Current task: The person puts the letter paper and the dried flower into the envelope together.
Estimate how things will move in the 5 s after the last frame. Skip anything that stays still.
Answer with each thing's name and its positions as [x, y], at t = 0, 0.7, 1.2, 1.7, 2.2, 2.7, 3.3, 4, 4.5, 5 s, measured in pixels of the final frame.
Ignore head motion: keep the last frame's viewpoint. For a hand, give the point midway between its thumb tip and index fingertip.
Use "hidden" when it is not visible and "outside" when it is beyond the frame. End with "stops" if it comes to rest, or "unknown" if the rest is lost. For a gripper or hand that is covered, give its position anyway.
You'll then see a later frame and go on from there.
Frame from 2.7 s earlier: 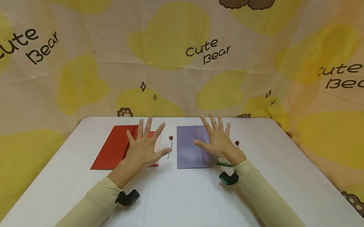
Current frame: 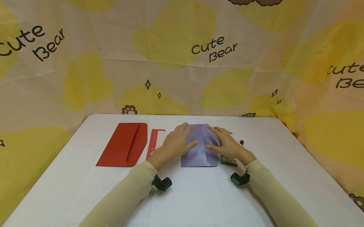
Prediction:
left hand: [194, 135] [202, 142] [204, 146] [205, 149] [204, 148] [203, 144] stops
right hand: [205, 137] [206, 141] [207, 143] [207, 145] [208, 146] [208, 145] [208, 146] [208, 146] [208, 145] [211, 141]

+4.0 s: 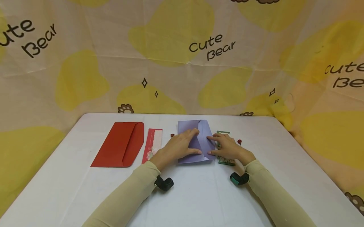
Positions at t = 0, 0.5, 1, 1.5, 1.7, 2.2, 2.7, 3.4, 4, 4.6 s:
right hand: [206, 145] [206, 144] [208, 141] [214, 138] [217, 138] [223, 138] [224, 139] [223, 144] [223, 150] [222, 154]

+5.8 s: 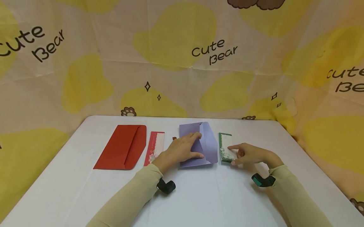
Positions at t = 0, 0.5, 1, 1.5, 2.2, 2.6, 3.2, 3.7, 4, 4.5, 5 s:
green floral letter paper: [227, 148] [227, 147] [226, 145] [228, 146] [228, 146] [229, 146] [230, 143] [230, 139] [228, 137] [224, 139] [222, 140]
right hand: [228, 156] [229, 157] [230, 151] [232, 149] [230, 150] [230, 149] [232, 143] [233, 139] [231, 138] [228, 139] [225, 140]

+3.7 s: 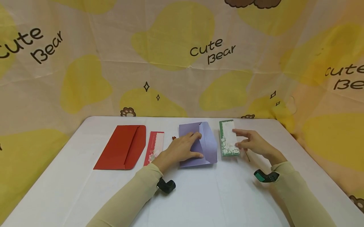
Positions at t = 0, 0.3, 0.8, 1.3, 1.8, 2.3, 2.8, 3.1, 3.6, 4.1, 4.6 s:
green floral letter paper: [229, 138] [227, 137] [223, 138] [221, 139] [218, 141] [215, 142] [214, 142] [213, 143] [210, 143] [209, 143] [207, 144]
right hand: [232, 138] [231, 137] [227, 138] [224, 139] [221, 141] [218, 142] [217, 142] [216, 142] [214, 142] [212, 142] [208, 142]

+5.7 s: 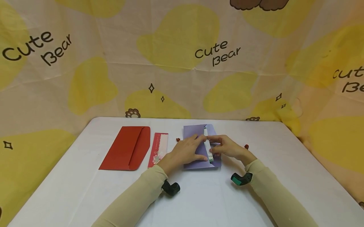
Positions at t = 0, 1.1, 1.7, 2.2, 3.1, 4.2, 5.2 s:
right hand: [206, 144] [202, 147] [203, 148] [202, 147] [206, 143] [223, 138] [239, 137]

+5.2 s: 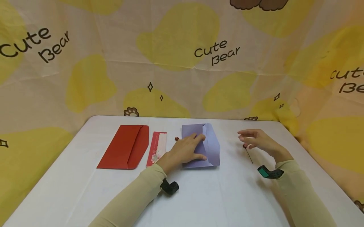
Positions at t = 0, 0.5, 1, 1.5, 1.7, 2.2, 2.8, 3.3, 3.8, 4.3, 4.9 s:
dried red flower: [248, 153] [248, 153] [248, 153] [248, 153] [248, 153] [248, 152] [249, 152] [249, 152] [249, 152] [248, 149] [246, 143]
right hand: [237, 137] [242, 137] [244, 143] [245, 148] [245, 150] [245, 153] [246, 153] [246, 154] [246, 153] [245, 150] [242, 145]

